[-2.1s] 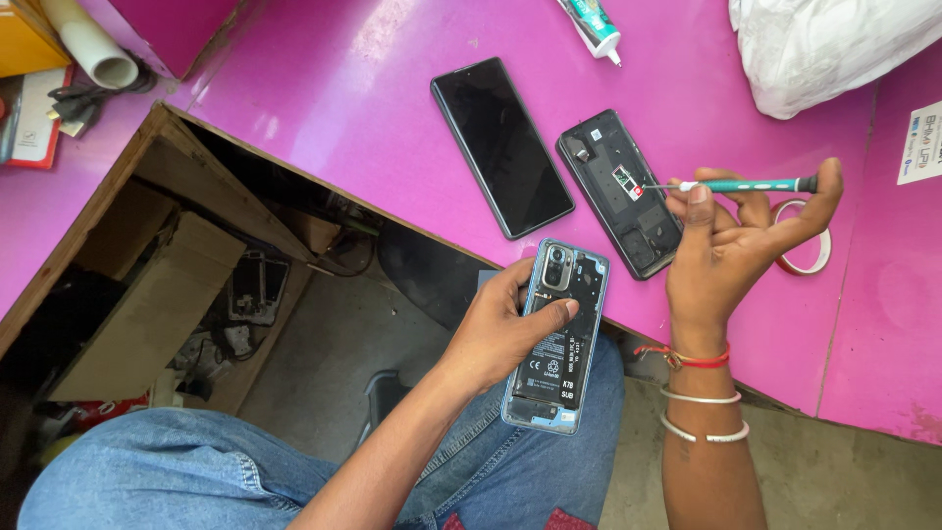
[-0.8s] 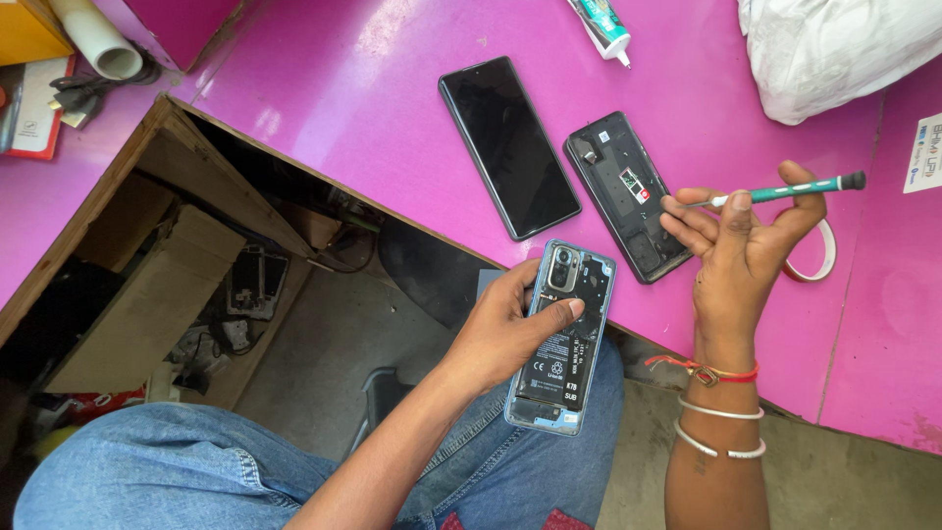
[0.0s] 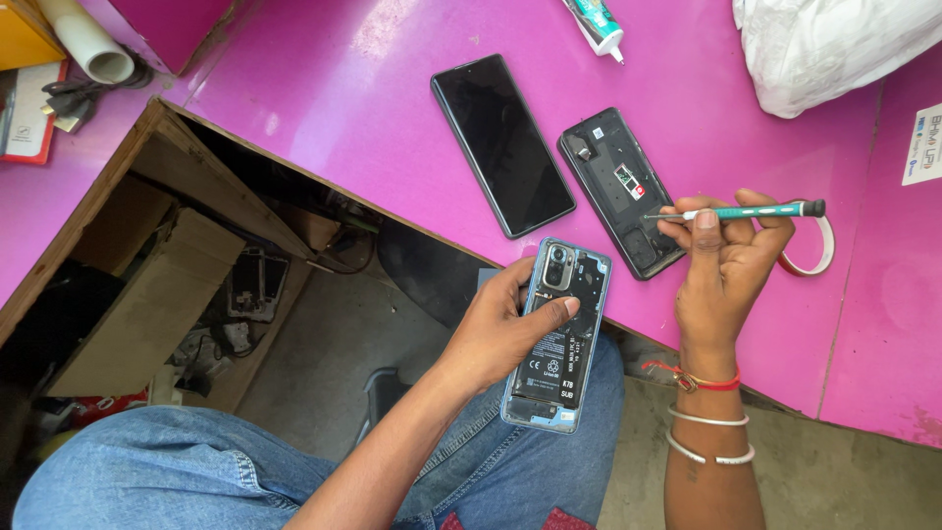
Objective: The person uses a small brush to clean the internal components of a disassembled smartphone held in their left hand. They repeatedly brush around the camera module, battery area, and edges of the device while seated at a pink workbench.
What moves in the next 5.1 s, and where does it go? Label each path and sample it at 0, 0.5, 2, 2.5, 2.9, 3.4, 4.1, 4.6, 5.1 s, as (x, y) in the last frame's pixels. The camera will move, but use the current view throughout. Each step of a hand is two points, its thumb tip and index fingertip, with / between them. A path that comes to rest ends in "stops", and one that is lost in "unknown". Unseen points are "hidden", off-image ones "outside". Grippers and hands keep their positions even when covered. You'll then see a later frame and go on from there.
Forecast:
teal precision screwdriver: (740, 212) (765, 201) (729, 185) (742, 188) (781, 231) (754, 237) (686, 259) (664, 263) (640, 294)
right hand: (705, 211)/(738, 201) (730, 199)/(762, 186) (695, 190)/(720, 166) (708, 192)/(732, 168) (746, 226)/(775, 214) (719, 236)/(749, 229) (659, 264)/(771, 228) (631, 265)/(738, 234) (613, 295)/(714, 275)

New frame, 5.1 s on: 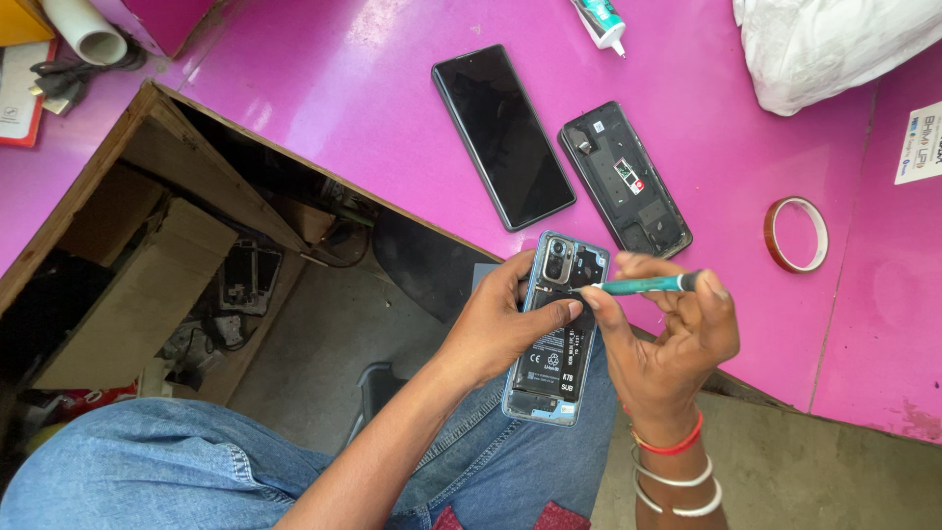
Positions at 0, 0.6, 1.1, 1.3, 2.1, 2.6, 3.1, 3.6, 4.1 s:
teal precision screwdriver: (636, 286) (625, 265) (630, 265) (633, 266) (639, 269) (745, 222) (711, 202) (724, 195) (726, 206)
left hand: (579, 308)/(575, 267) (566, 291)/(577, 267) (561, 288)/(574, 270) (563, 290)/(574, 268) (565, 315)/(573, 267) stops
right hand: (609, 287)/(711, 266) (613, 278)/(696, 234) (606, 283)/(706, 239) (603, 283)/(703, 236) (602, 284)/(710, 238) (707, 225)/(834, 221) (675, 214)/(788, 185) (688, 203)/(803, 190) (690, 214)/(801, 205)

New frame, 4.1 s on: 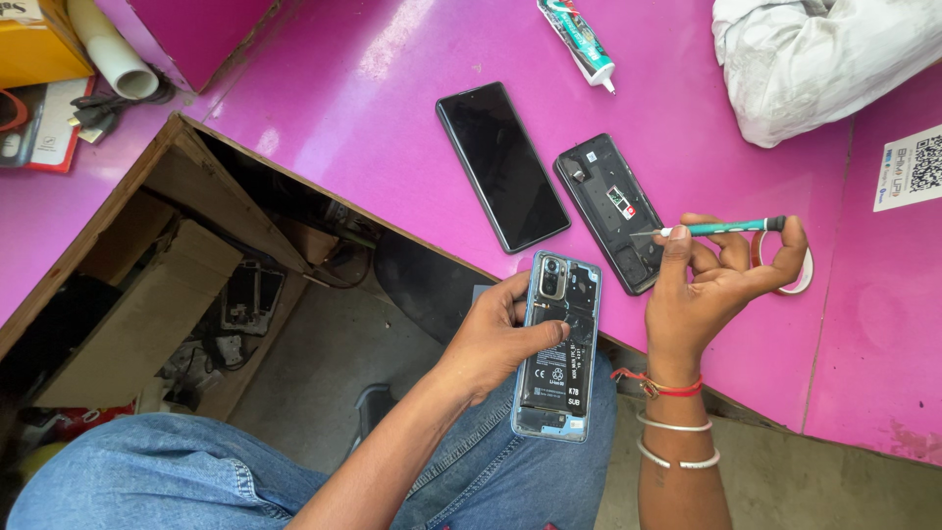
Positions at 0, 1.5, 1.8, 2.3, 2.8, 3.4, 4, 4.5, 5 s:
teal precision screwdriver: (712, 228) (629, 271) (620, 272) (620, 276) (587, 288) (595, 274) (580, 280) (589, 279) (751, 176)
right hand: (679, 236)/(781, 228) (611, 279)/(699, 241) (594, 281)/(690, 243) (595, 284)/(694, 249) (565, 305)/(633, 269) (571, 286)/(648, 231) (555, 301)/(614, 236) (565, 300)/(645, 236) (711, 186)/(840, 164)

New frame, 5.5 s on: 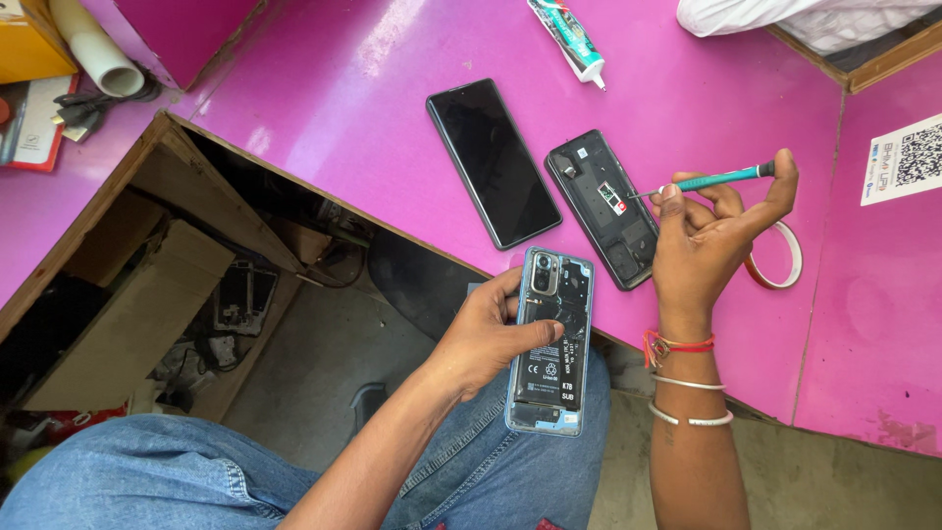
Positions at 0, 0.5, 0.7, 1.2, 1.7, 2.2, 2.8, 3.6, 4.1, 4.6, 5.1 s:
opened blue smartphone: (549, 342) (554, 339) (543, 317) (462, 234) stops
teal precision screwdriver: (706, 181) (707, 182) (717, 182) (658, 261) (631, 252) (625, 249) (626, 254) (605, 272) (595, 265) (596, 260) (599, 255)
left hand: (560, 330)/(564, 282) (558, 321)/(562, 273) (543, 293)/(550, 248) (473, 250)/(421, 194) (479, 246)/(433, 198) (479, 249)/(426, 195) (478, 249)/(427, 197) (476, 248)/(431, 200) (474, 248)/(448, 209) (470, 248)/(453, 216) (472, 245)/(456, 215)
right hand: (670, 194)/(776, 164) (673, 196)/(778, 165) (679, 190)/(796, 167) (623, 264)/(749, 237) (592, 261)/(707, 226) (588, 257)/(703, 216) (584, 262)/(702, 237) (564, 272)/(685, 249) (564, 263)/(657, 224) (566, 270)/(651, 222) (565, 275)/(663, 228)

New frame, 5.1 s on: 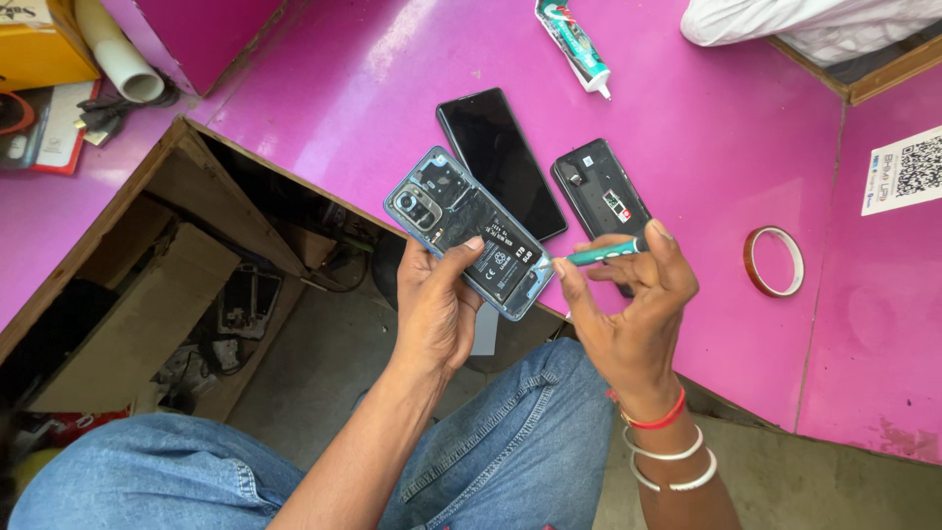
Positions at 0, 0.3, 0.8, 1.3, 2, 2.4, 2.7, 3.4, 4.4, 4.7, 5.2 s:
opened blue smartphone: (469, 233) (466, 233) (468, 233) (405, 223) (490, 229) (478, 227) (475, 230) stops
teal precision screwdriver: (596, 255) (592, 248) (595, 254) (583, 237) (697, 209) (667, 221) (666, 216) (727, 238) (709, 204) (714, 208) (677, 203)
black-screen smartphone: (502, 163) (502, 163) (502, 163) (513, 165) (440, 98) stops
SIM tray with red card: (617, 206) (617, 206) (617, 206) (617, 206) (617, 206) (618, 207) (612, 214) (628, 246) stops
left hand: (476, 245)/(463, 217) (473, 242)/(456, 214) (474, 241)/(458, 212) (393, 229)/(374, 173) (440, 195)/(512, 183) (438, 200)/(500, 187) (434, 199)/(495, 183) (433, 200)/(491, 179) (480, 226)/(455, 169) (481, 230)/(458, 173) (478, 229)/(461, 174)
right hand: (565, 275)/(656, 227) (562, 268)/(651, 224) (562, 265)/(652, 225) (581, 225)/(643, 186) (675, 219)/(777, 188) (631, 226)/(747, 165) (624, 226)/(732, 161) (695, 228)/(720, 215) (706, 198)/(704, 194) (682, 198)/(714, 186) (641, 202)/(673, 186)

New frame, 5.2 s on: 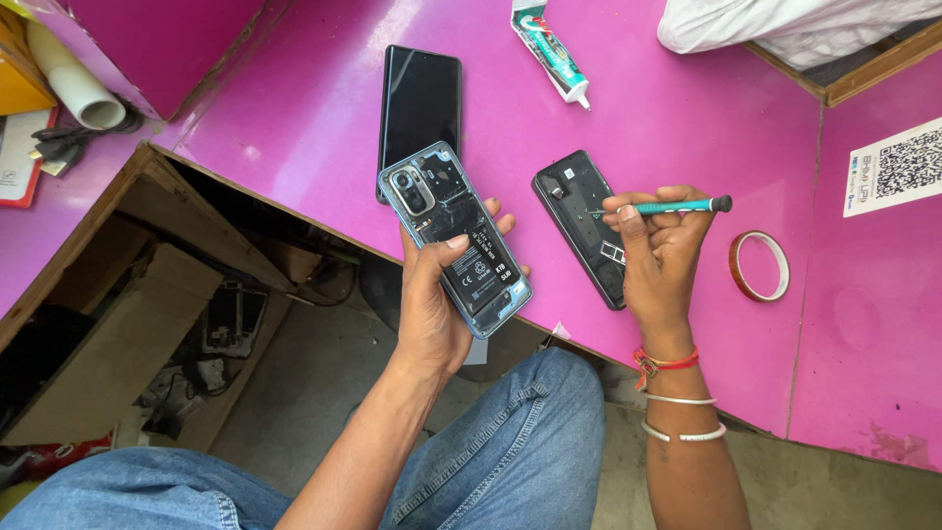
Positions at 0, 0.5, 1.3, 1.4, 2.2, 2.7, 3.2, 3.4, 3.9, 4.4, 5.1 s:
opened blue smartphone: (455, 240) (452, 237) (439, 223) (440, 223) stops
teal precision screwdriver: (664, 208) (664, 203) (605, 268) (602, 269) (585, 278) (580, 258) (584, 260) (580, 261) (589, 267) (581, 266) (694, 221)
left hand: (462, 243)/(444, 186) (378, 229)/(450, 186) (332, 249)/(426, 169) (332, 248)/(429, 170) (438, 211)/(427, 178) (458, 219)/(418, 179) (465, 221)/(426, 181) stops
right hand: (628, 207)/(659, 191) (626, 205)/(661, 188) (574, 266)/(608, 249) (570, 269)/(605, 252) (543, 282)/(584, 259) (568, 263)/(634, 214) (551, 271)/(621, 206) (553, 277)/(621, 209) (549, 281)/(623, 214) (555, 285)/(635, 221) (668, 222)/(768, 180)

